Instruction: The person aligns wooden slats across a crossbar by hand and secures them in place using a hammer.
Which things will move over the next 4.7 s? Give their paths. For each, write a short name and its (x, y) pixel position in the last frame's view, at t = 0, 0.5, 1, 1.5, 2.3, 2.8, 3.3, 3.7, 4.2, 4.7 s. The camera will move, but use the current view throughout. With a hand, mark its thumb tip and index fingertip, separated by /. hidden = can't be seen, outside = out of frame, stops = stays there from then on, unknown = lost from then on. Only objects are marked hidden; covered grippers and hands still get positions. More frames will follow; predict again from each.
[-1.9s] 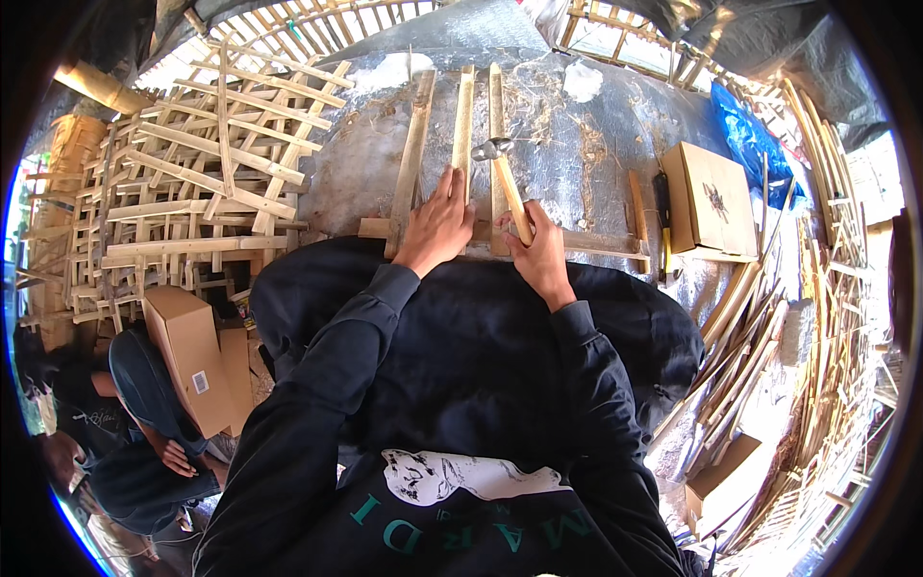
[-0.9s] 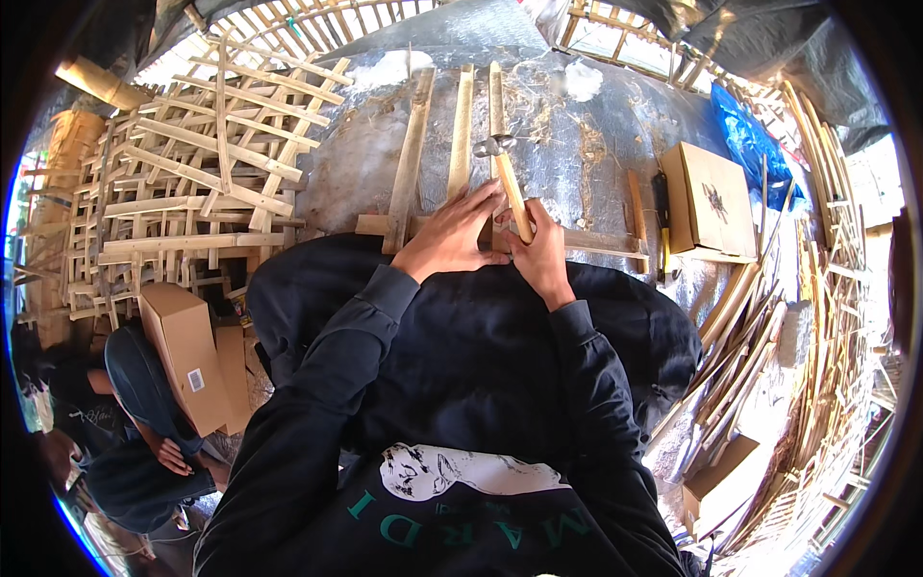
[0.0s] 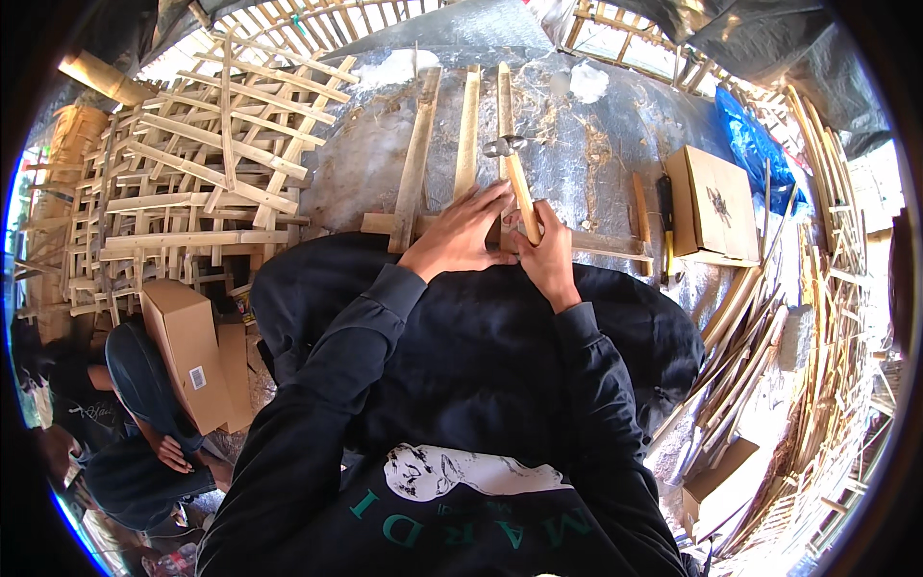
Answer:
wooden-handled hammer: (519, 185) (522, 183) (527, 183) (525, 184) (565, 207) (586, 160) (590, 146) (573, 182) (573, 177) (571, 154)
pointed bamboo slat: (506, 128) (506, 129) (507, 164) (505, 165) (507, 157) stops
right hand: (517, 234)/(524, 213) (516, 232)/(524, 211) (517, 231)/(530, 217) (516, 231)/(529, 217) (587, 238)/(597, 232) (595, 211)/(607, 210) (602, 192)/(610, 184) (589, 223)/(597, 213) (590, 223)/(597, 214) (592, 197)/(597, 184)

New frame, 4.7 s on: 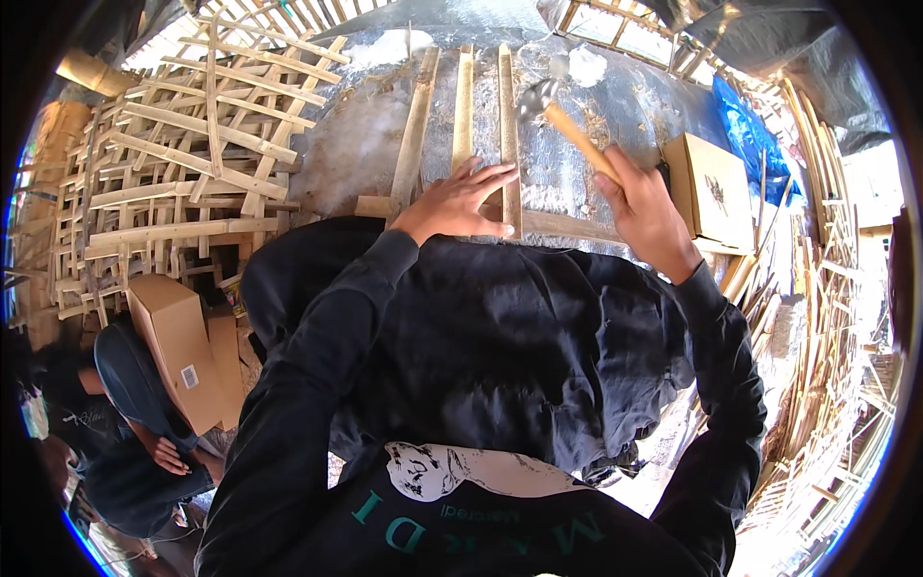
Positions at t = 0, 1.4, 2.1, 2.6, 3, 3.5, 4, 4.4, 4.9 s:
wooden-handled hammer: (577, 138) (574, 171) (574, 187) (559, 188) (558, 188) (560, 189) (563, 191) (557, 185) (562, 198)
left hand: (505, 234)/(513, 173) (504, 230)/(510, 174) (514, 241)/(513, 173) (472, 172)/(450, 131) (473, 169)/(455, 131) (477, 166)/(457, 133) (481, 142)/(465, 133) (458, 144)/(461, 129) (524, 231)/(515, 167)
right hand: (597, 182)/(603, 169) (588, 212)/(598, 202) (558, 230)/(583, 220) (549, 231)/(572, 219) (548, 230)/(573, 219) (550, 229)/(574, 218) (554, 231)/(577, 220) (550, 228)/(575, 218) (569, 229)/(582, 229)

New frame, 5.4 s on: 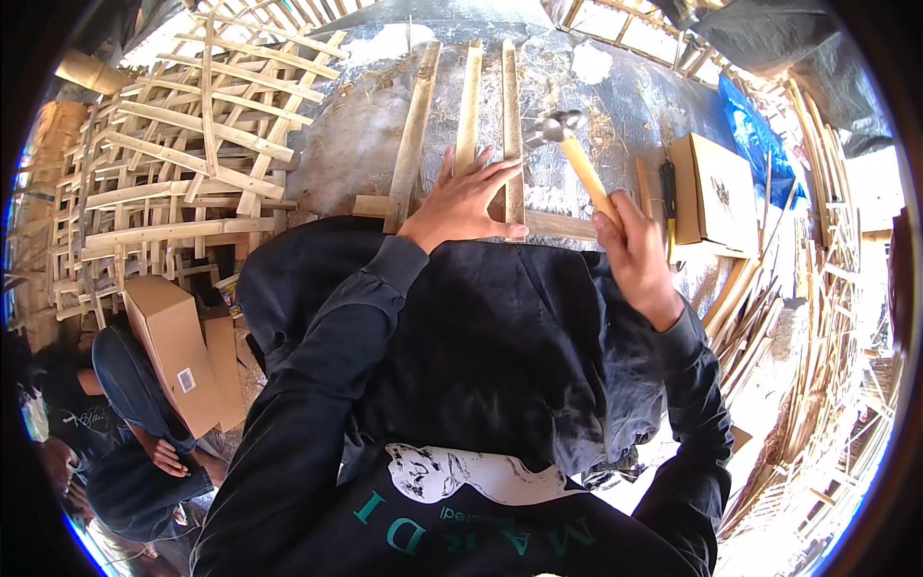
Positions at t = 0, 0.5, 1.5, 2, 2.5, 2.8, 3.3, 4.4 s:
wooden-handled hammer: (586, 173) (595, 162) (560, 222) (562, 216) (583, 179) (571, 198) (566, 196) (555, 189)
right hand: (592, 220)/(604, 217) (596, 216)/(605, 208) (584, 239)/(594, 225) (581, 242)/(590, 230) (594, 233)/(603, 223) (588, 224)/(599, 221) (589, 199)/(593, 189) (581, 194)/(594, 201)

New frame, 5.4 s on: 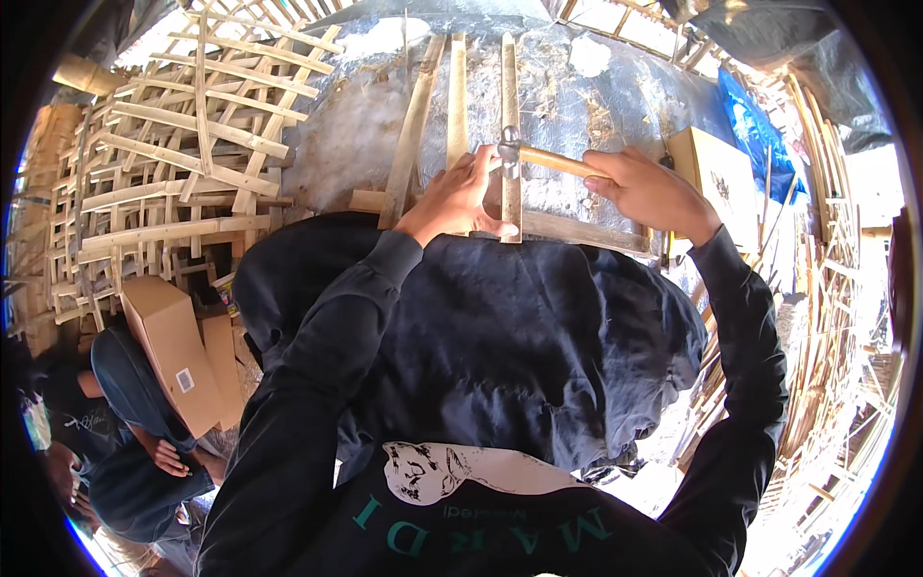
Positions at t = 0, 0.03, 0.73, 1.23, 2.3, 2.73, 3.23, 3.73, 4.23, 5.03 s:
wooden-handled hammer: (560, 163) (558, 166) (539, 179) (541, 162) (556, 196) (554, 196) (554, 195) (564, 192) (565, 219) (600, 145)
left hand: (514, 234)/(491, 153) (512, 232)/(489, 150) (512, 231)/(507, 153) (511, 232)/(501, 154) (513, 231)/(510, 163) (469, 167)/(445, 130) (471, 166)/(453, 134) (506, 199)/(504, 146) (511, 237)/(503, 160) (514, 232)/(509, 157)
right hand: (589, 182)/(591, 177) (588, 183)/(590, 177) (568, 168)/(566, 165) (582, 169)/(587, 168) (570, 228)/(585, 214) (572, 225)/(586, 214) (575, 225)/(586, 214) (575, 224)/(586, 210) (570, 255)/(568, 249) (615, 210)/(621, 181)

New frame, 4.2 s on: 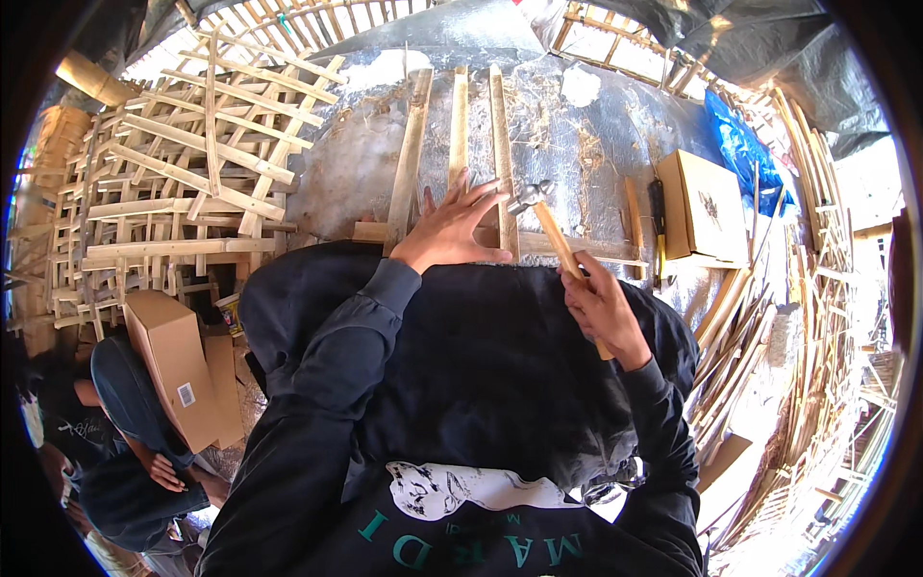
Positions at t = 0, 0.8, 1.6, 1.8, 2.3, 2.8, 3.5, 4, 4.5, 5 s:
wooden-handled hammer: (560, 245) (591, 173) (556, 247) (560, 210) (553, 203) (557, 229) (579, 181) (570, 182) (570, 186) (566, 204)
right hand: (564, 279)/(563, 273) (605, 233)/(610, 206) (584, 271)/(582, 247) (587, 259)/(585, 236) (592, 238)/(591, 224) (586, 264)/(585, 246) (595, 245)/(596, 219) (590, 237)/(589, 219) (590, 246)/(589, 226) (592, 254)/(589, 237)

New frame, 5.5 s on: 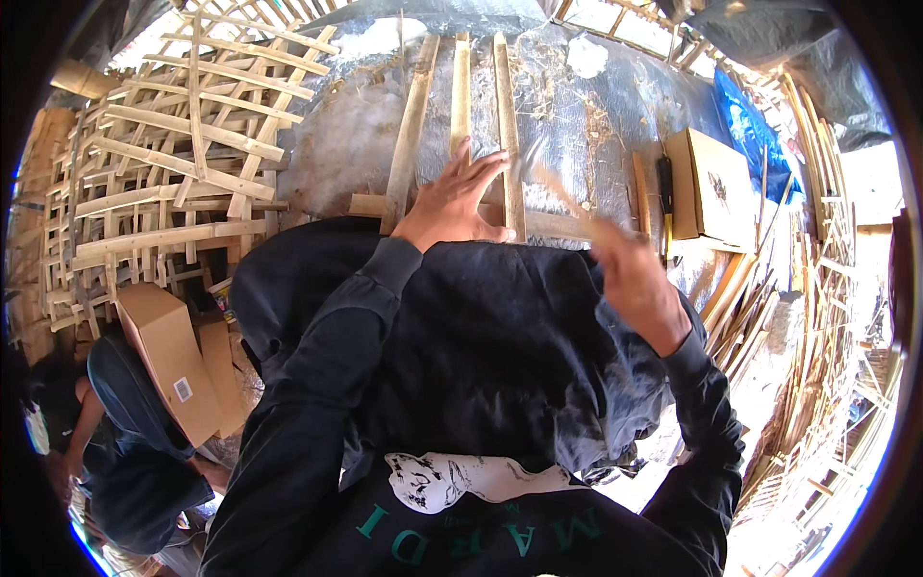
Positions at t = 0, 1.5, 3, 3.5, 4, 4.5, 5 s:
wooden-handled hammer: (571, 202) (569, 215) (557, 198) (562, 183) (566, 166) (568, 181) (580, 161)
pointed bamboo slat: (509, 134) (511, 134) (523, 123) (523, 123) (523, 123) (513, 106) (509, 104)
left hand: (509, 240)/(510, 160) (504, 234)/(506, 159) (470, 251)/(488, 176) (472, 229)/(495, 158) (493, 220)/(509, 145) (516, 211)/(511, 148) (512, 216)/(510, 147)
right hand: (601, 239)/(600, 215) (601, 246)/(600, 228) (564, 250)/(578, 213) (555, 225)/(576, 210) (557, 206)/(579, 193) (578, 221)/(585, 202) (599, 213)/(593, 172)

